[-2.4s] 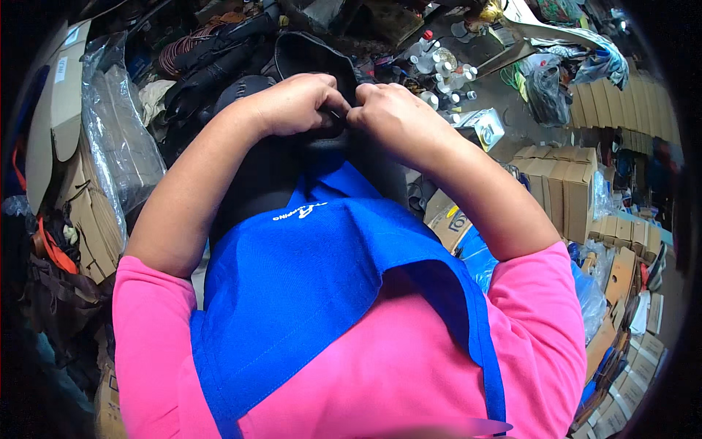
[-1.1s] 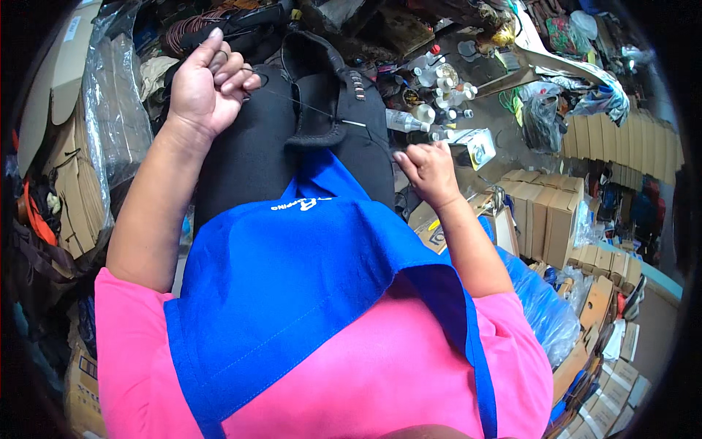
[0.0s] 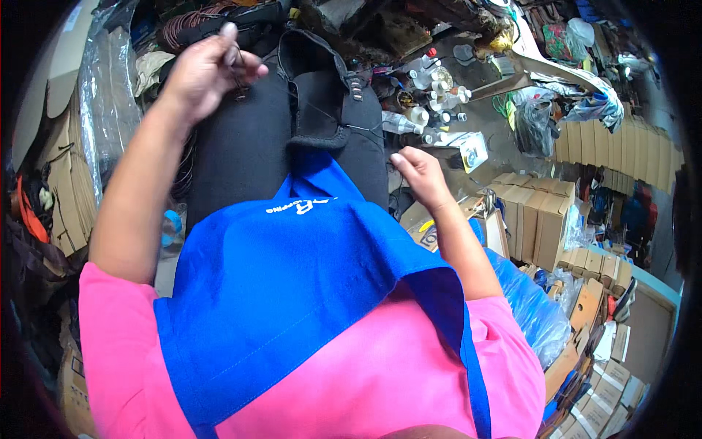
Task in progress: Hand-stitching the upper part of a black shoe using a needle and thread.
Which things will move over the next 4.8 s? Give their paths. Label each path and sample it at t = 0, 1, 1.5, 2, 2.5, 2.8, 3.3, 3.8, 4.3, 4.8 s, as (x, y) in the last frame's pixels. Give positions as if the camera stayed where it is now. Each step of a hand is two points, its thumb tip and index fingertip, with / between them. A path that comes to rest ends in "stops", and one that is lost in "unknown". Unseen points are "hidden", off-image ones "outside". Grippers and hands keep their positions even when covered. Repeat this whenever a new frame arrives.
black shoe upper: (316, 90) (326, 89) (329, 98) (330, 100) (326, 100) (326, 100) (325, 101) (327, 101) (328, 90) (326, 93)
metal sewing needle: hidden (377, 136) (354, 119) (357, 119) (356, 120) (357, 120) (355, 120) (353, 119) (343, 116) (343, 120)
black thread: (274, 79) (366, 137) (357, 130) (352, 126) (348, 125) (348, 126) (348, 126) (355, 129) (307, 104) (353, 129)
left hand: (227, 22)/(230, 55) (347, 114)/(351, 75) (339, 109)/(338, 102) (341, 107)/(347, 105) (343, 107)/(348, 104) (339, 107)/(350, 105) (340, 110)/(348, 106) (336, 116)/(351, 104) (272, 88)/(310, 68) (302, 119)/(318, 111)
right hand: (391, 159)/(394, 162) (393, 162)/(397, 162) (378, 132)/(366, 120) (382, 132)/(369, 121) (378, 131)/(365, 118) (379, 133)/(366, 121) (379, 126)/(367, 116) (374, 130)/(364, 118) (367, 134)/(357, 120) (372, 131)/(356, 121)

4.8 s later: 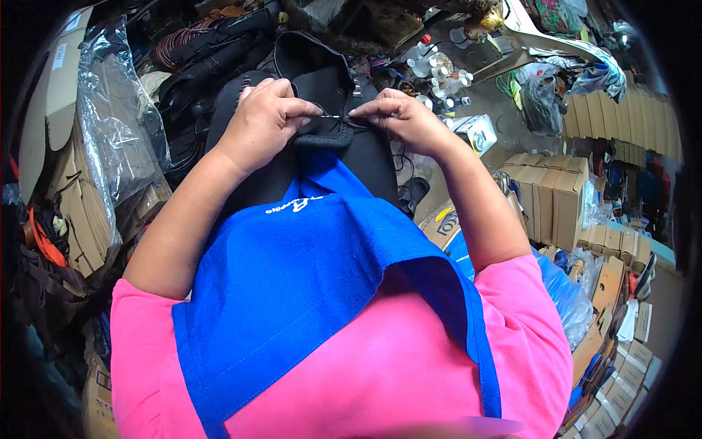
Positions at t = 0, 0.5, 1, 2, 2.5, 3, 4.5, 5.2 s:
metal sewing needle: (341, 116) (341, 116) (344, 116) (363, 108) (365, 110) hidden hidden (346, 112)
black thread: (351, 124) (351, 124) (349, 123) (347, 120) (356, 123) (351, 111) (285, 124) (354, 118)
left hand: (299, 120)/(314, 111) (304, 119)/(319, 111) (310, 126)/(318, 112) (312, 119)/(310, 112) (317, 118)/(321, 112) (316, 120)/(312, 116) (238, 118)/(267, 93) (329, 107)/(334, 85)
right hand: (371, 123)/(353, 115) (368, 123)/(350, 114) (364, 128)/(350, 114) (364, 126)/(364, 109) (375, 128)/(374, 126) (378, 96)/(375, 88) (421, 125)/(414, 115) (361, 116)/(353, 108)

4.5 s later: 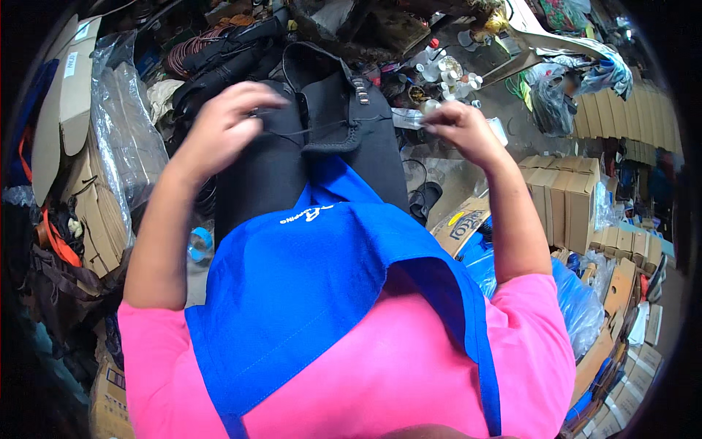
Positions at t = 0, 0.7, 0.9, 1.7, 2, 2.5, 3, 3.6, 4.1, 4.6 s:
black thread: (296, 133) (363, 125) (359, 125) hidden hidden (315, 111) (363, 121) (318, 111) (303, 121) (370, 140)
left hand: (250, 127)/(278, 102) (339, 115)/(343, 93) (340, 119)/(353, 107) (327, 115)/(339, 103) (331, 109)/(339, 85) (279, 105)/(285, 90) (280, 57)/(310, 82) (222, 111)/(216, 80) (322, 164)/(335, 142) (330, 161)/(340, 142)
right hand: (431, 131)/(423, 121) (371, 123)/(363, 115) (372, 127)/(362, 117) (365, 126)/(361, 125) (353, 126)/(351, 116) (433, 98)/(416, 100) (376, 129)/(393, 133) (421, 91)/(419, 81) (348, 125)/(376, 114) (386, 155)/(400, 149)

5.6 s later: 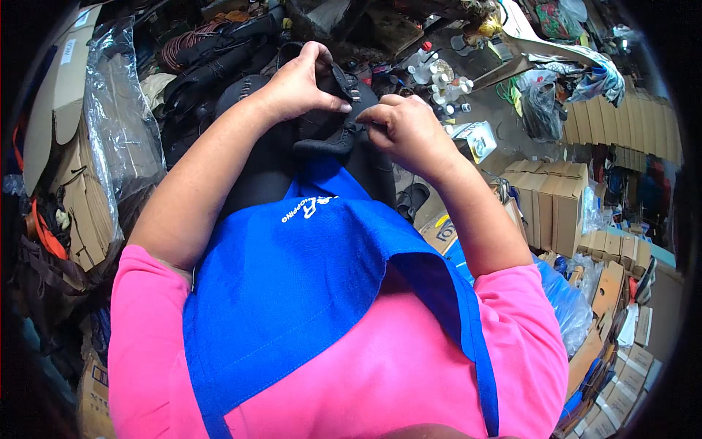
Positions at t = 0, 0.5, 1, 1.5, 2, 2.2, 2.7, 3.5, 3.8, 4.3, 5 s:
metal sewing needle: hidden (354, 121) (351, 122) (339, 123) (341, 121) (342, 123) (344, 123) (346, 121) (348, 121) (353, 120) (360, 120)
black thread: (351, 130) (350, 129) (348, 130) (290, 117) (313, 117) (346, 130) (347, 130) (348, 130) (348, 130) (318, 114) (273, 93)
left hand: (343, 106)/(331, 64) (343, 110)/(349, 103) unknown
right hand: (373, 133)/(365, 121) (377, 131)/(365, 121) (369, 128)/(363, 119) (363, 138)/(357, 126) (370, 147)/(353, 129) (372, 137)/(355, 124) (369, 128)/(353, 123) (365, 137)/(354, 121) (361, 131)/(352, 120) (349, 128)/(353, 124) (391, 129)/(397, 123)

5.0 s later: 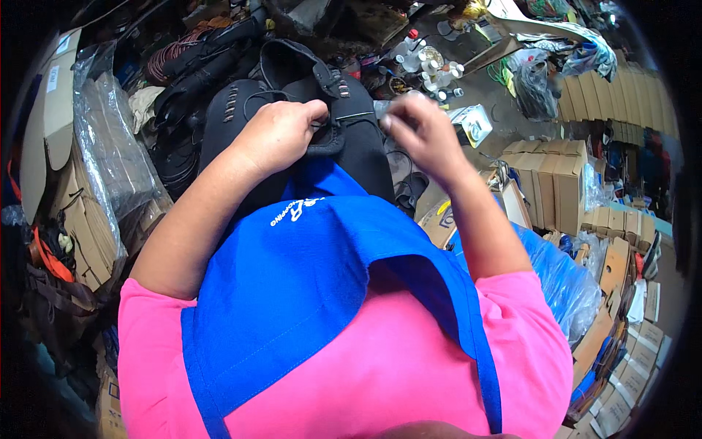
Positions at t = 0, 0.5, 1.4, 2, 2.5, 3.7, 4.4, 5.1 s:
metal sewing needle: (353, 115) hidden hidden (353, 96) (344, 114) hidden hidden hidden
black thread: (263, 95) (273, 95) (304, 122) (329, 121) (349, 121) hidden (348, 110) (327, 122)
left hand: (312, 126)/(317, 118) (307, 128)/(312, 121) (177, 128)/(178, 135) (324, 114)/(319, 69) (325, 114)/(328, 94) (314, 109)/(321, 86) (210, 49)/(230, 81) (311, 168)/(316, 128)
right hand: (385, 122)/(391, 115) (365, 118)/(354, 115) (441, 62)/(434, 66) (364, 100)/(353, 88) (353, 116)/(347, 109) (337, 118)/(335, 113) (367, 119)/(382, 122) (413, 97)/(406, 91)

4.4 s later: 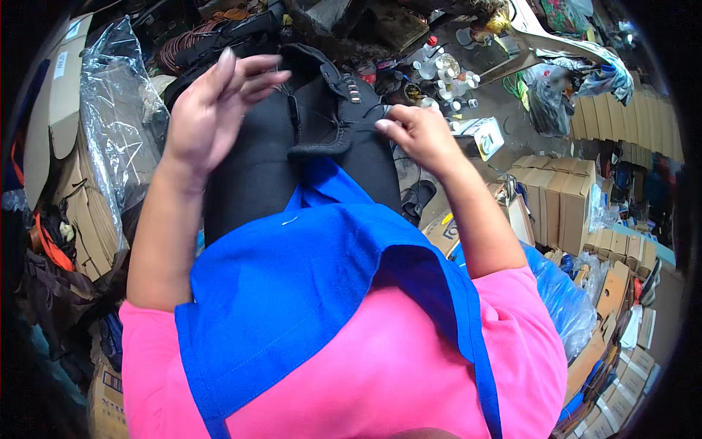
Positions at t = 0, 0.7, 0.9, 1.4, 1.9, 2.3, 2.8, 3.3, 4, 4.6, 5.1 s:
black shoe upper: (316, 103) (318, 97) (322, 96) (317, 96) (323, 96) (330, 95) (330, 98) (327, 100) (326, 98) stops
metal sewing needle: hidden hidden hidden hidden (352, 112) (359, 114) (364, 114) (361, 111) (363, 101) (359, 103) hidden
black thread: (362, 116) (339, 126) (342, 122) (371, 133) (284, 111) (353, 125) (356, 126) (354, 124) (371, 130) (362, 123) (354, 114)
left hand: (222, 45)/(241, 80) (320, 173)/(328, 133) (314, 153)/(338, 133) (308, 151)/(324, 134) (220, 106)/(222, 72) (343, 100)/(340, 75) (340, 110)/(352, 102) (344, 108)/(354, 100) (342, 110)/(352, 100) stops
right hand: (380, 126)/(395, 129) (428, 106)/(421, 99) (369, 113)/(377, 108) (400, 133)/(414, 132) (385, 128)/(361, 112) (387, 124)/(371, 114) (392, 124)/(374, 112) (376, 117)/(367, 108) (378, 113)/(367, 111) (378, 114)/(364, 110) (360, 119)/(357, 110)

